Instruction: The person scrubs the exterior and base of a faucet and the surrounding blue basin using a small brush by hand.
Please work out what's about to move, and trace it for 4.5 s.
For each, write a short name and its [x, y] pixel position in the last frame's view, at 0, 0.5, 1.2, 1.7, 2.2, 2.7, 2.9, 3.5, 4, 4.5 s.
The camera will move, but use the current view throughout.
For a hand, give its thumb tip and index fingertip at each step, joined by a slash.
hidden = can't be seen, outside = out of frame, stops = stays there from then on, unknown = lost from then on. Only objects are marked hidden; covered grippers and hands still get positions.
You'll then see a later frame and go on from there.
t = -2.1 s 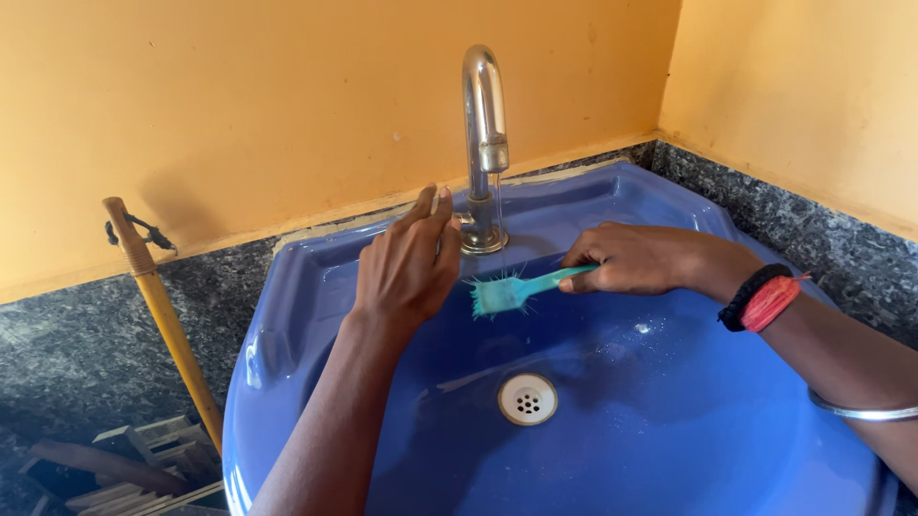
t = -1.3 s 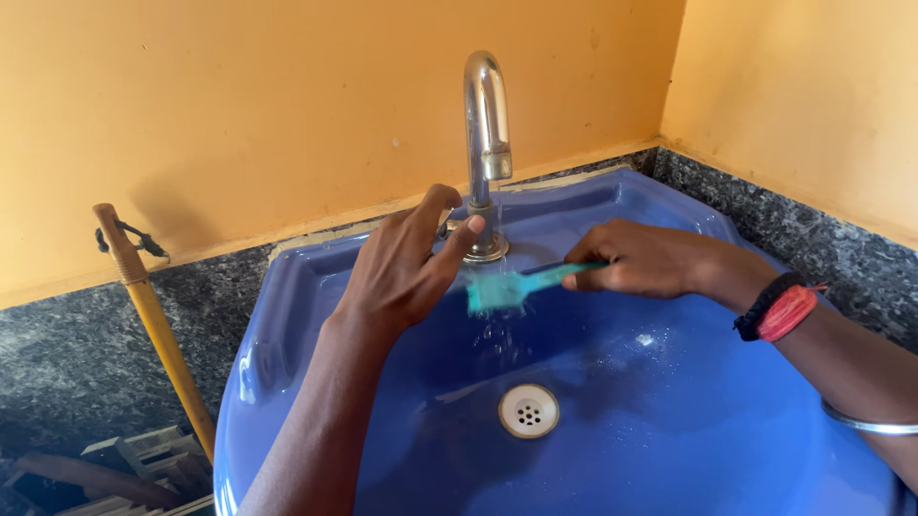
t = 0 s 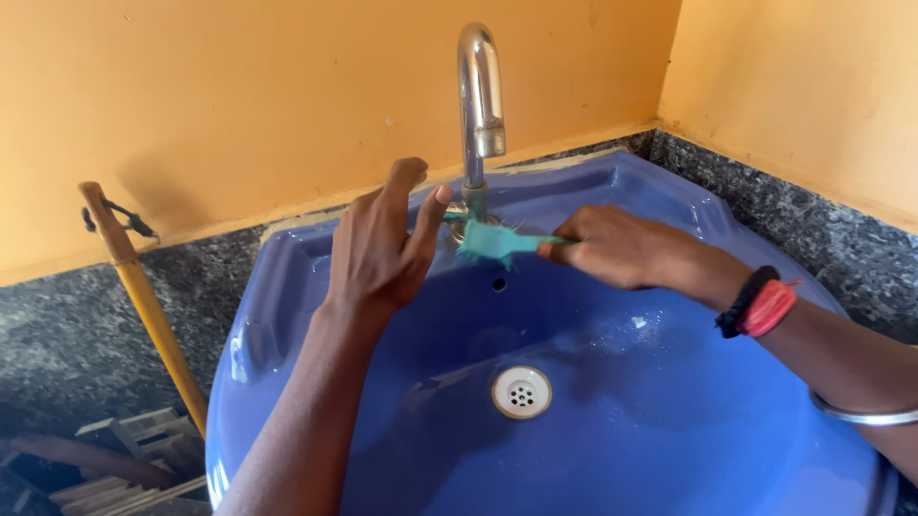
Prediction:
small teal scrub brush: [516, 244] [532, 242] [593, 205] [604, 200] [517, 256] [644, 202] [583, 224] [610, 201] [591, 182] [624, 197]
left hand: [447, 186]/[423, 169] [446, 184]/[422, 169] [452, 191]/[428, 173] [449, 193]/[425, 178] [455, 197]/[433, 196] [455, 197]/[435, 193] [456, 197]/[436, 194] [453, 195]/[430, 188] [445, 188]/[422, 178] [445, 191]/[423, 181]
right hand: [545, 249]/[568, 265] [555, 249]/[584, 266] [599, 213]/[637, 229] [622, 203]/[649, 219] [559, 254]/[601, 278] [651, 204]/[702, 226] [602, 227]/[648, 254] [626, 209]/[649, 221] [602, 198]/[638, 227] [645, 196]/[664, 211]

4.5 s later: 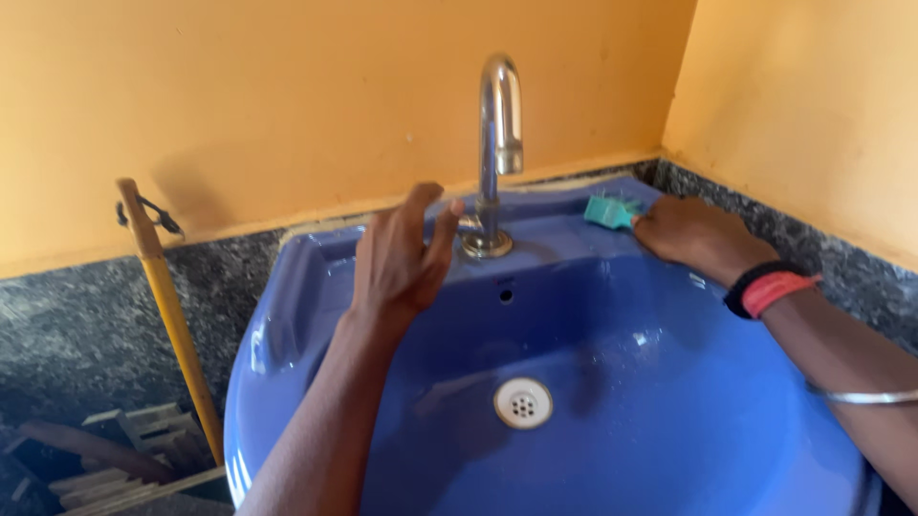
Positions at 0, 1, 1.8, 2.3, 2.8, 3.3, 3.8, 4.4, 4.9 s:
small teal scrub brush: [622, 216] [531, 243] [531, 274] [531, 276] [530, 280] [616, 207] [555, 252] [610, 224] [562, 241]
left hand: [457, 204]/[436, 193] [458, 203]/[457, 207] [480, 219]/[452, 250] [468, 199]/[449, 227] [469, 184]/[468, 192] [484, 199]/[454, 199] [477, 198]/[455, 174] [467, 196]/[448, 182] [463, 193]/[451, 191]
right hand: [642, 216]/[660, 231] [559, 250]/[583, 278] [556, 275]/[580, 284] [557, 278]/[573, 282] [556, 280]/[571, 285] [632, 209]/[675, 236] [569, 258]/[605, 283] [622, 227]/[643, 238] [589, 245]/[611, 270]

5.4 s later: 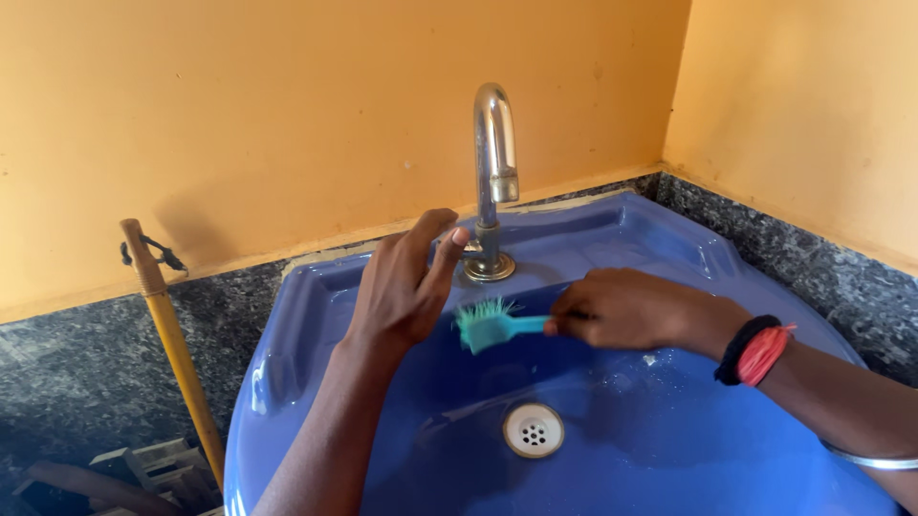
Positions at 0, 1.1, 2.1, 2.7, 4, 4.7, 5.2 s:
small teal scrub brush: [515, 325] [528, 333] [544, 337] [536, 337] [587, 245] [594, 252] [534, 283]
chrome faucet handle: [462, 248] [444, 239] [473, 236] [462, 235] [453, 243] stops
left hand: [462, 227]/[451, 222] [465, 261]/[445, 234] [468, 230]/[456, 203] [468, 232]/[444, 201] [474, 240]/[449, 220] [479, 241]/[447, 209] [477, 245]/[456, 223]
right hand: [551, 321]/[560, 330] [558, 334]/[579, 331] [576, 339]/[596, 338] [565, 332]/[584, 338] [606, 250]/[630, 272] [615, 253]/[641, 274] [566, 299]/[571, 289]

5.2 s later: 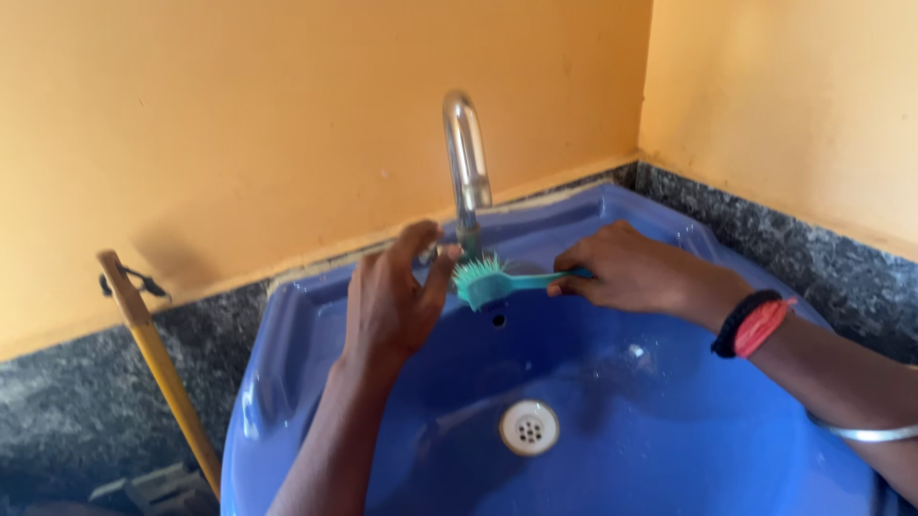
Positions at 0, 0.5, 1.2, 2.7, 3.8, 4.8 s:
small teal scrub brush: [516, 282] [520, 306] [527, 322] [535, 258] [556, 253] [510, 307]
right hand: [548, 296]/[553, 286] [547, 299]/[551, 290] [547, 310]/[550, 305] [565, 252]/[581, 260] [581, 259]/[595, 264] [535, 303]/[550, 302]

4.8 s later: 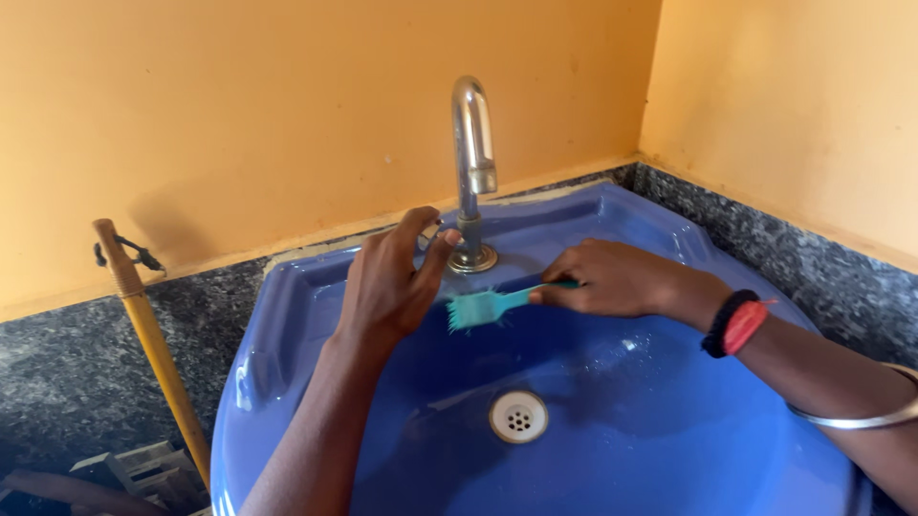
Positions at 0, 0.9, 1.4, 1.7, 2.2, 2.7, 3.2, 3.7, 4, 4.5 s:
small teal scrub brush: [508, 301] [499, 319] [505, 293] [537, 270] [531, 311] [526, 332] [517, 323] [514, 316] [517, 310] [526, 249]
chrome faucet handle: [429, 239] [429, 239] [429, 239] [439, 236] [452, 233] [448, 237] [439, 243] [437, 244] [442, 262] [438, 242]
left hand: [454, 234]/[433, 220] [461, 235]/[440, 221] [461, 215]/[447, 201] [446, 218]/[450, 206] [426, 264]/[437, 231] [438, 254]/[439, 218] [462, 246]/[437, 214] [456, 248]/[433, 209] [457, 262]/[439, 228] [474, 253]/[436, 236]
right hand: [533, 298]/[547, 298] [532, 321]/[542, 318] [541, 295]/[545, 290] [558, 271]/[585, 260] [551, 306]/[572, 298] [548, 316]/[560, 306] [542, 324]/[548, 306] [544, 305]/[542, 291] [549, 296]/[545, 288] [566, 246]/[570, 230]

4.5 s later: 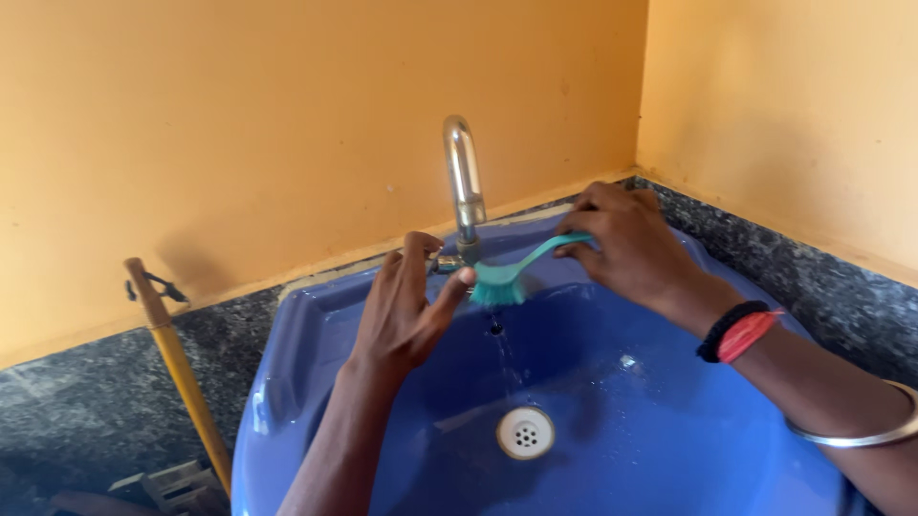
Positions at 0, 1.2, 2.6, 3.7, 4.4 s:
small teal scrub brush: [522, 264] [605, 231] [541, 268] [527, 283] [614, 227]
left hand: [469, 271]/[434, 256] [466, 270]/[434, 239] [454, 263]/[418, 233] [447, 266]/[424, 289] [446, 273]/[429, 277]
right hand: [561, 260]/[564, 244] [615, 236]/[625, 235] [575, 260]/[567, 261] [564, 276]/[561, 271] [644, 237]/[630, 221]

